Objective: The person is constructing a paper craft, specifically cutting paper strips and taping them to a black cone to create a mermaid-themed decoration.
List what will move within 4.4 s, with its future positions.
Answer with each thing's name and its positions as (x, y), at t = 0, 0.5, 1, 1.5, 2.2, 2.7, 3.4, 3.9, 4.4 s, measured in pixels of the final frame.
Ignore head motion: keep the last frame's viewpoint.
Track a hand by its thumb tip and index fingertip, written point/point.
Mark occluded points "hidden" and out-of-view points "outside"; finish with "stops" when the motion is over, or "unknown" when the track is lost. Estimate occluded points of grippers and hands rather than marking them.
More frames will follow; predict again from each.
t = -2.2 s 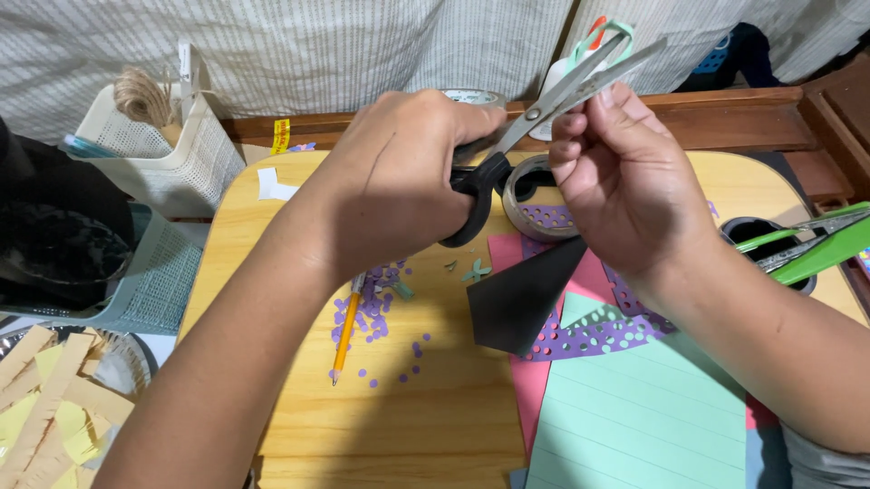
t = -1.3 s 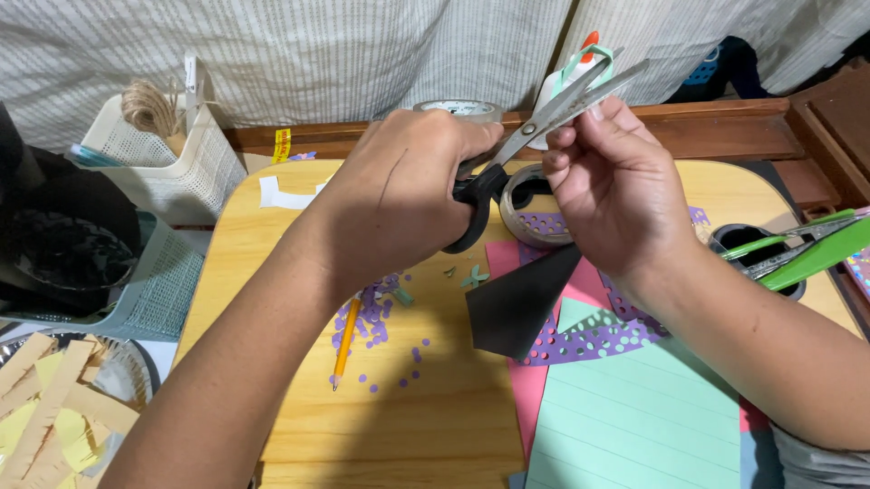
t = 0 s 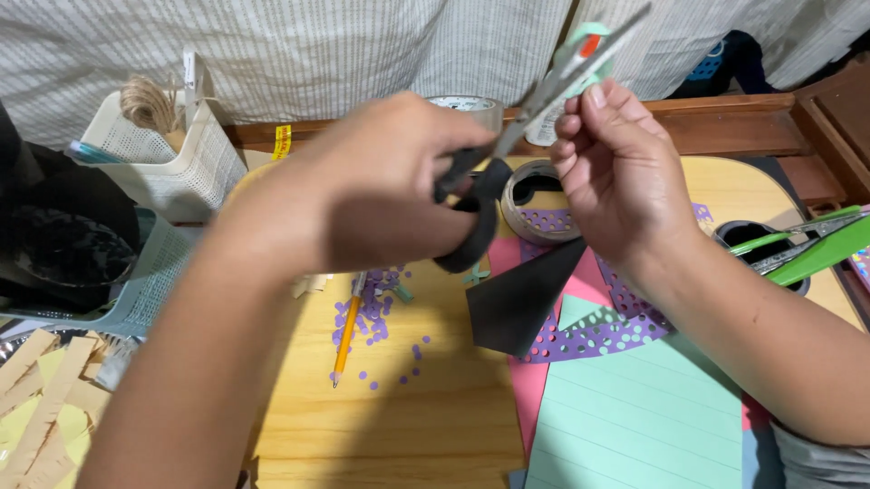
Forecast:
black-handled scissors: (511, 136) (388, 203) (354, 391) (472, 401) stops
mint green paper ring: (585, 54) (582, 64) (582, 81) (573, 88) (508, 140) (511, 146) (499, 154) (499, 159) (519, 162)
left hand: (452, 228)/(440, 211) (333, 278)/(381, 230) (279, 432)/(350, 379) (401, 428)/(422, 420) (508, 138)/(497, 119) (503, 150)/(497, 121) (491, 129)/(482, 113) (485, 127)/(482, 115) (514, 167)/(494, 173)
right hand: (586, 96)/(594, 96) (594, 89)/(603, 93) (609, 80)/(597, 83) (599, 79)/(577, 74) (541, 117)/(509, 108) (515, 137)/(516, 142) (525, 171)/(507, 145) (505, 183)/(504, 170) (540, 175)/(537, 176)

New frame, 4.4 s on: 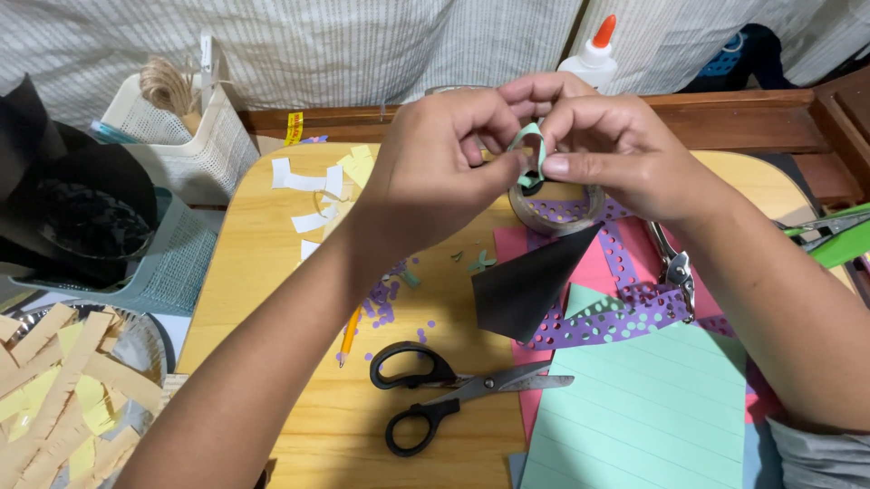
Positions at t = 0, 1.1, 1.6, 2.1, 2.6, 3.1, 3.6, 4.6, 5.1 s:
mint green paper ring: (529, 153) (561, 99) (520, 138) (507, 160) (525, 177) (527, 221) (514, 198) (562, 130) (558, 144)
black paper cone: (526, 285) (529, 266) (429, 60) (450, 76) (455, 77) (460, 110) (460, 114) (539, 31) (533, 43)
left hand: (523, 158)/(503, 164) (492, 245)/(496, 246) (396, 45)/(347, 78) (417, 61)/(385, 94) (423, 42)/(429, 59) (434, 90)/(440, 107) (429, 105)/(437, 120) (544, 86)/(508, 98) (531, 103)/(546, 96)
right hand: (549, 167)/(546, 168) (567, 119)/(563, 119) (535, 158)/(527, 151) (519, 174)/(534, 133) (501, 202)/(495, 141) (533, 238)/(474, 188) (545, 192)/(473, 139) (522, 149)/(583, 12) (507, 164)/(572, 21)

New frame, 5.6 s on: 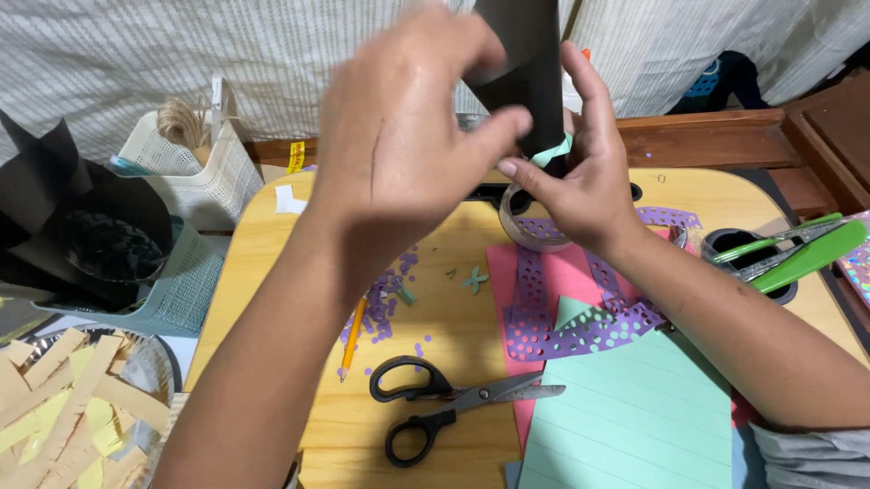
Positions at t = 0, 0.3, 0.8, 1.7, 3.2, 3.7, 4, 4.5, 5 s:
mint green paper ring: (552, 152) (542, 163) (534, 172) (530, 180) (521, 166) (504, 155) stops
black paper cone: (525, 75) (521, 75) (508, 85) (509, 92) (489, 103) (461, 88) (457, 89) (470, 92) (463, 92)
left hand: (516, 122)/(491, 78) (506, 138)/(509, 117) (490, 137)/(499, 139) (489, 150)/(470, 152) (453, 148)/(491, 139) (468, 125)/(471, 121) (467, 129)/(469, 121) (474, 134)/(482, 126) (468, 125)/(477, 120)
right hand: (504, 159)/(571, 51) (490, 176)/(546, 60) (495, 196)/(491, 119) (490, 199)/(492, 129) (537, 140)/(496, 130) (521, 151)/(503, 102) (511, 165)/(508, 102) (508, 170)/(510, 103) (530, 142)/(517, 106)

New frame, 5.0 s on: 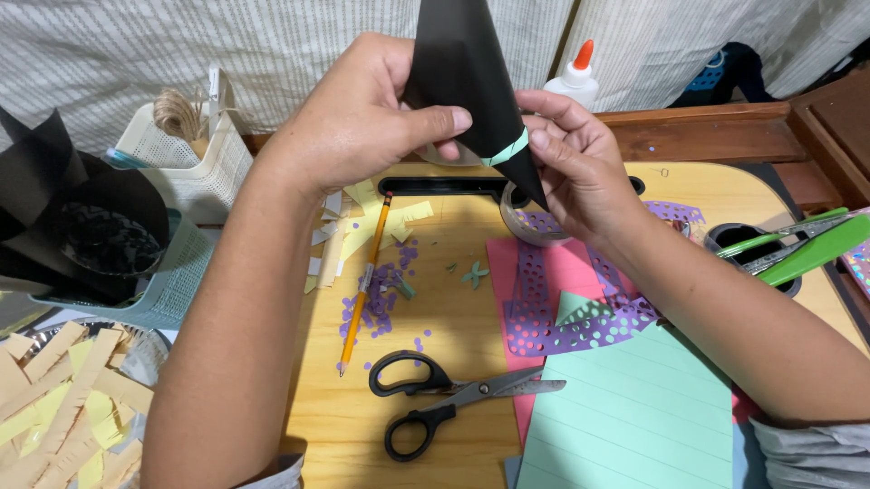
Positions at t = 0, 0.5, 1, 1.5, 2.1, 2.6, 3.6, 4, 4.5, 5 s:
mint green paper ring: (507, 151) (507, 150) (510, 159) (497, 144) (502, 144) (499, 152) (539, 175) (529, 160) (523, 166) (514, 141)
black paper cone: (464, 84) (463, 85) (451, 96) (464, 80) (486, 79) (492, 81) (529, 83) (514, 88) (521, 90) (525, 66)
left hand: (470, 119)/(478, 113) (470, 123)/(476, 119) (477, 152)/(477, 126) (490, 85)/(467, 90) (473, 82)/(471, 87) (477, 91)/(478, 96) (506, 155)/(506, 133) (500, 133)/(489, 103) (492, 144)/(481, 120) (489, 113)/(519, 45)
right hand: (533, 136)/(520, 100) (533, 130)/(515, 104) (528, 142)/(519, 125) (488, 179)/(486, 129) (530, 135)/(488, 130) (524, 144)/(484, 132) (490, 178)/(506, 173) (504, 176)/(504, 147) (499, 181)/(504, 158) (498, 173)/(486, 164)

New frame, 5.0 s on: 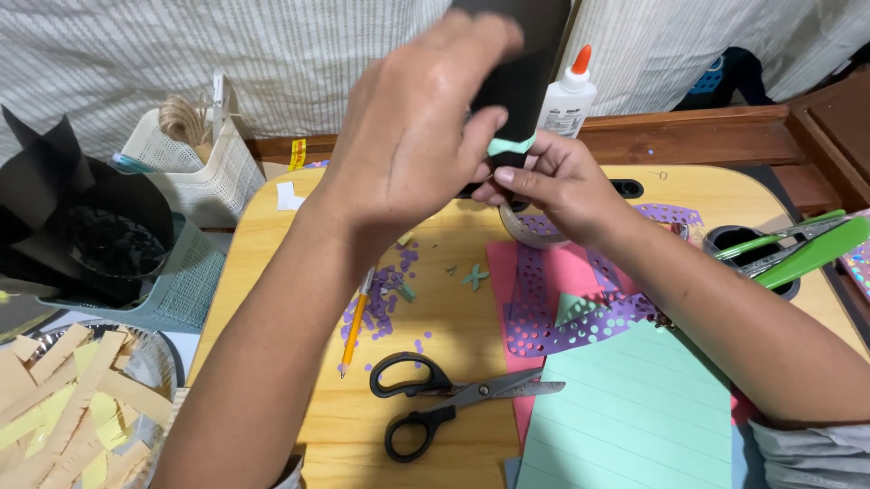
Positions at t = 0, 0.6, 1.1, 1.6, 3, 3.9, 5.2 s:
mint green paper ring: (513, 144) (521, 123) (520, 133) (523, 136) (536, 132) (539, 129) (525, 146)
black paper cone: (522, 71) (521, 60) (513, 65) (511, 68) (514, 71) (545, 70) (531, 72)
left hand: (487, 116)/(515, 51) (524, 142)/(510, 122) (538, 159)/(532, 120) (544, 166)/(536, 126) (538, 145)/(530, 113) (491, 80)/(477, 14) (498, 107)/(493, 100)
right hand: (497, 175)/(485, 166) (509, 162)/(504, 153) (547, 129)/(507, 149) (540, 138)/(530, 164) (538, 142)/(516, 168) (547, 159)/(503, 151) (501, 182)/(498, 127)

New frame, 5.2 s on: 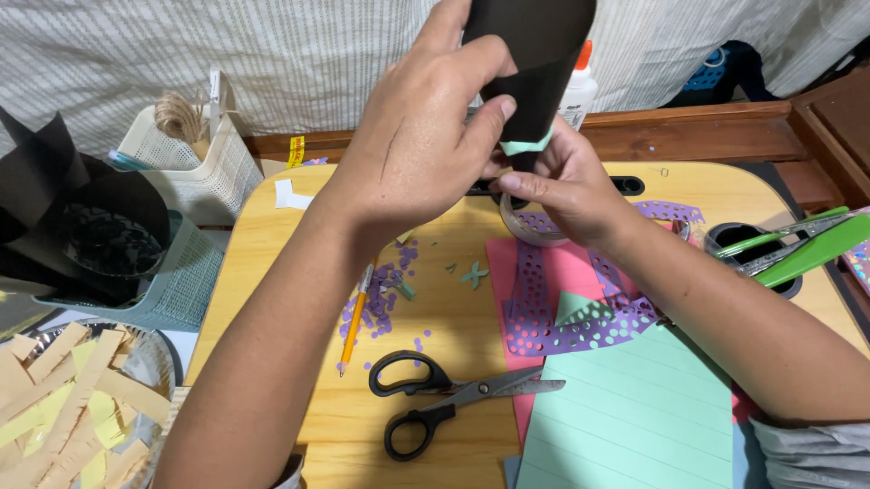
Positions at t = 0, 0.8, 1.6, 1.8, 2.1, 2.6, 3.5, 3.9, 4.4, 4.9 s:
mint green paper ring: (526, 144) (542, 118) (561, 132) (559, 133) (548, 130) (544, 116) (483, 103) (492, 101) (555, 158) (532, 176)
black paper cone: (533, 68) (543, 55) (573, 62) (566, 62) (544, 60) (539, 55) (439, 50) (451, 48) (534, 86) (403, 63)
left hand: (499, 104)/(494, 96) (512, 101)/(487, 66) (551, 166)/(548, 122) (551, 151)/(537, 127) (546, 158)/(541, 113) (536, 126)/(495, 28) (521, 133)/(495, 130) (525, 125)/(506, 119) (514, 106)/(509, 106) (342, 6)/outside
right hand: (502, 180)/(499, 125) (550, 147)/(510, 125) (599, 127)/(509, 133) (594, 125)/(500, 131) (577, 119)/(503, 127) (555, 142)/(525, 139) (510, 161)/(506, 79) (512, 158)/(509, 90) (511, 153)/(512, 125) (536, 140)/(512, 127)

